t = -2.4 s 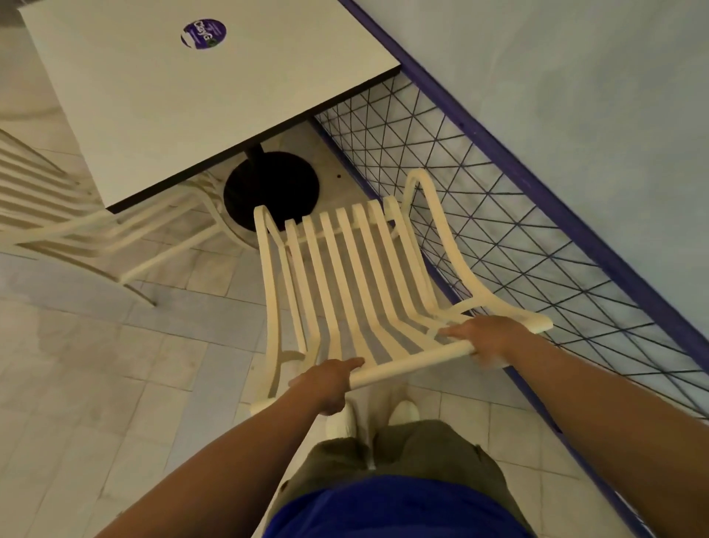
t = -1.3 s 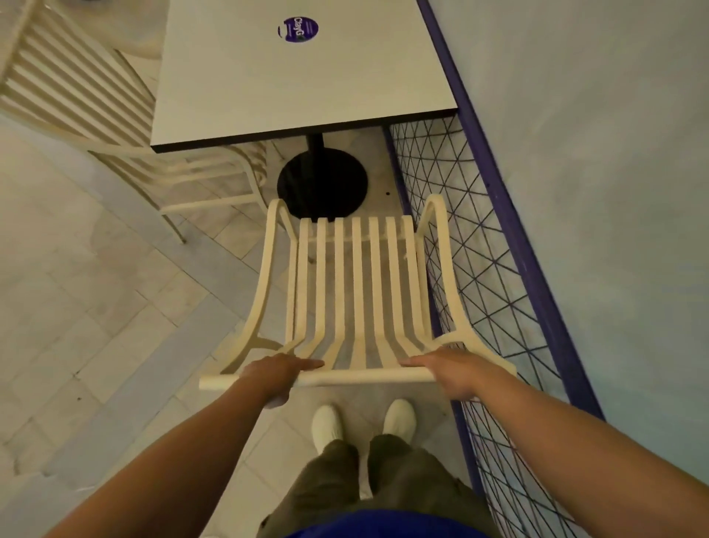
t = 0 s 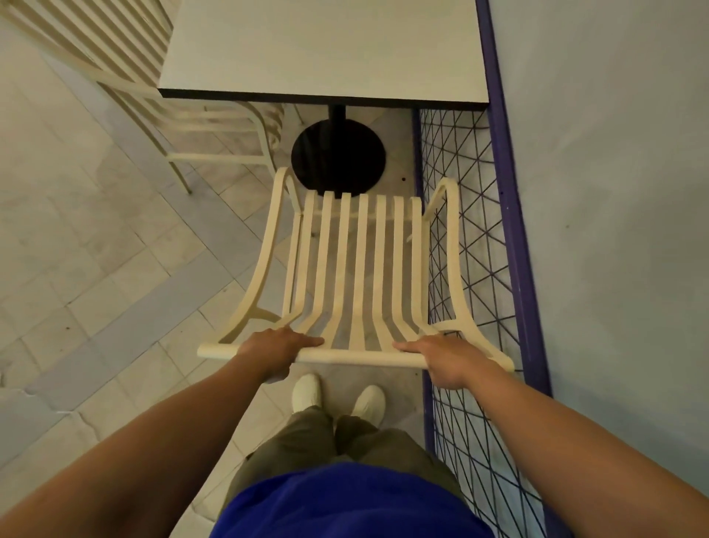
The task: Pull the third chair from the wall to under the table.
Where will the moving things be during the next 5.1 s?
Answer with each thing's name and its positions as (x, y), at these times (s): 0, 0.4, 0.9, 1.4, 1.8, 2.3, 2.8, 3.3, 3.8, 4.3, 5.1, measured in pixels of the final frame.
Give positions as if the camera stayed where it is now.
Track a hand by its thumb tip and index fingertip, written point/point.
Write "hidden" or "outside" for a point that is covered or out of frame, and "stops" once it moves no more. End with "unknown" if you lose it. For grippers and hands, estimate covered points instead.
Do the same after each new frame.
cream slatted armchair: (360, 280) (355, 261) (355, 232) (354, 226) (355, 225) (359, 210) (360, 203) (361, 207) (355, 208) (384, 200) (384, 200)
left hand: (288, 360)/(321, 334) (294, 337)/(326, 312) (301, 307)/(331, 282) (304, 302)/(330, 276) (297, 298)/(324, 275) (295, 277)/(323, 255) (294, 269)/(321, 248) (293, 273)/(321, 253) (324, 281)/(328, 247) (287, 271)/(284, 238) (134, 293)/(127, 279)
right hand: (433, 369)/(392, 339) (438, 338)/(395, 312) (440, 302)/(398, 281) (440, 298)/(400, 274) (445, 301)/(406, 276) (445, 279)/(407, 260) (447, 273)/(419, 252) (449, 276)/(418, 257) (404, 282)/(397, 254) (334, 273)/(337, 247) (148, 275)/(160, 249)

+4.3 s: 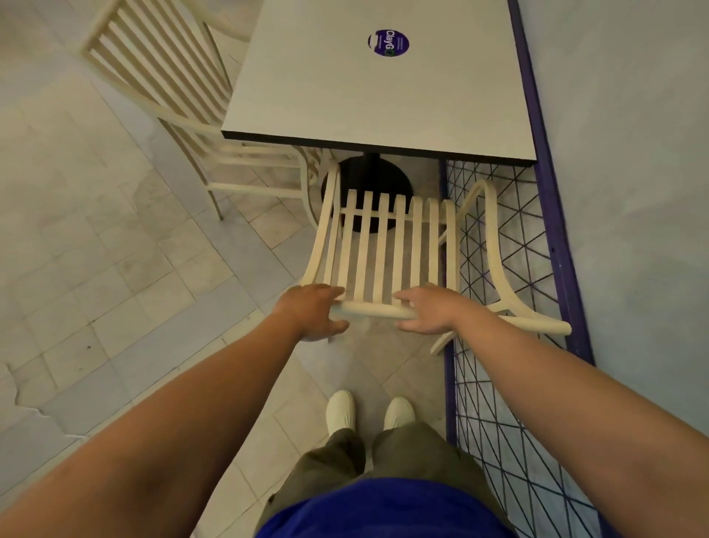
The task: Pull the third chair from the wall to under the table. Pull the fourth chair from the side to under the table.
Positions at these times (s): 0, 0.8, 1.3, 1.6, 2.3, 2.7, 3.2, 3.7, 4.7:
cream slatted armchair: (197, 116) (197, 116) (197, 116) (197, 116) (197, 116) (197, 116) (197, 116) (212, 76) (218, 68)
left hand: (349, 321)/(343, 285) (199, 336)/(187, 319) (29, 275)/(34, 270) (7, 199)/(17, 197) outside outside outside outside outside/(167, 6)
right hand: (396, 325)/(395, 297) (213, 318)/(221, 289) (82, 250)/(110, 233) (48, 181)/(77, 173) outside/(25, 60) outside outside (96, 26)/(120, 34) (123, 45)/(146, 44)

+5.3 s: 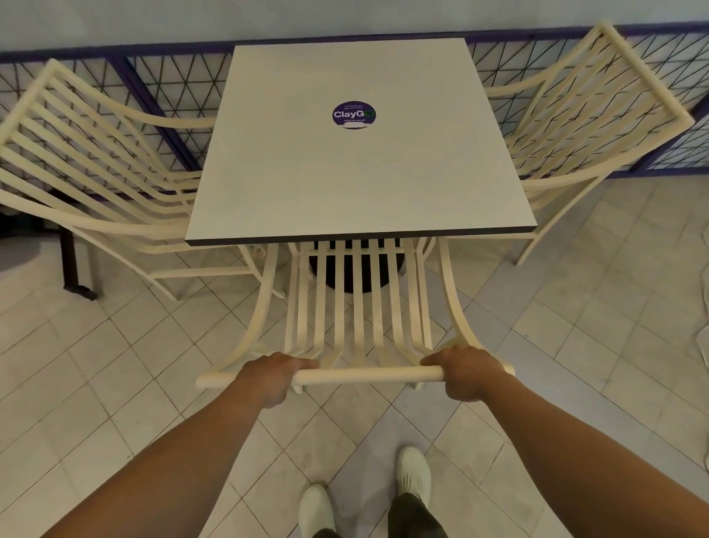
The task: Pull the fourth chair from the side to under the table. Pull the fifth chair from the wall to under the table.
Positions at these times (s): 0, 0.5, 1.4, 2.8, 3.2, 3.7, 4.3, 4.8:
cream slatted armchair: (357, 316) (356, 315) (353, 309) (369, 274) stops
left hand: (277, 380)/(320, 357) (288, 386)/(318, 355) (280, 393)/(298, 364) outside/(310, 496) outside outside outside outside
right hand: (447, 381)/(418, 361) (433, 383)/(420, 365) (433, 388)/(412, 359) (347, 532)/(365, 474) outside/(354, 530) outside outside outside

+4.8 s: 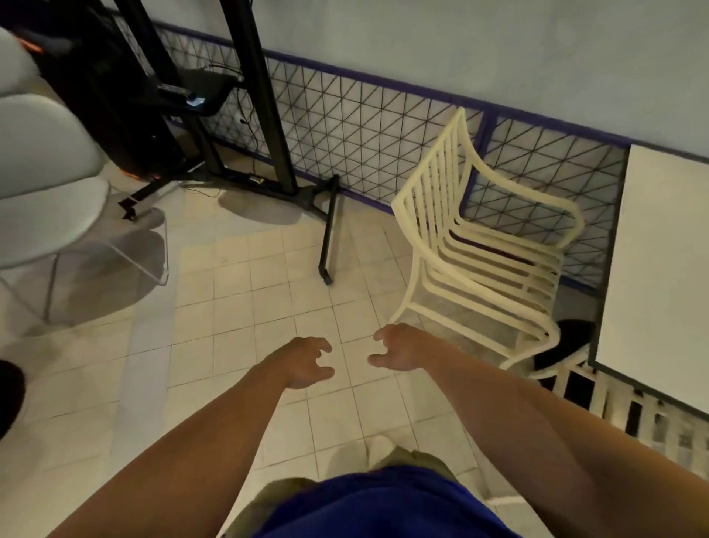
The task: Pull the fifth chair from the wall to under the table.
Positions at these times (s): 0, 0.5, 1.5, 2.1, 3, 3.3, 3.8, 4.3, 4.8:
cream slatted armchair: (476, 244) (476, 244) (476, 244) (473, 217) (501, 201) (506, 200) (503, 195) (505, 191) (514, 189)
left hand: (335, 372)/(330, 350) (293, 248)/(298, 237) (412, 143)/(436, 138) (438, 136)/(453, 154) (479, 125)/(480, 148) (478, 127)/(482, 149) (472, 125)/(480, 152) (471, 128)/(479, 153) (482, 130)/(488, 154)
right hand: (367, 359)/(376, 333) (320, 247)/(338, 239) (413, 159)/(435, 164) (409, 176)/(433, 176) (445, 167)/(466, 164) (445, 166)/(468, 167) (444, 165)/(468, 173) (444, 168)/(469, 169) (453, 173)/(477, 173)

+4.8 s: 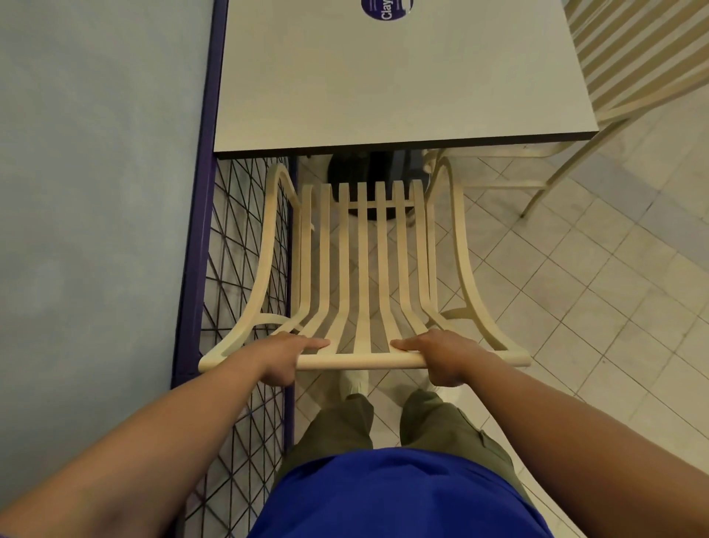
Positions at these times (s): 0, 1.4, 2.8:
cream slatted armchair: (363, 277) (357, 276) (452, 280)
left hand: (286, 371)/(330, 337) (338, 354)/(332, 333) (489, 326)/(443, 326)
right hand: (427, 370)/(391, 336) (380, 339)/(388, 322) (473, 291)/(441, 281)

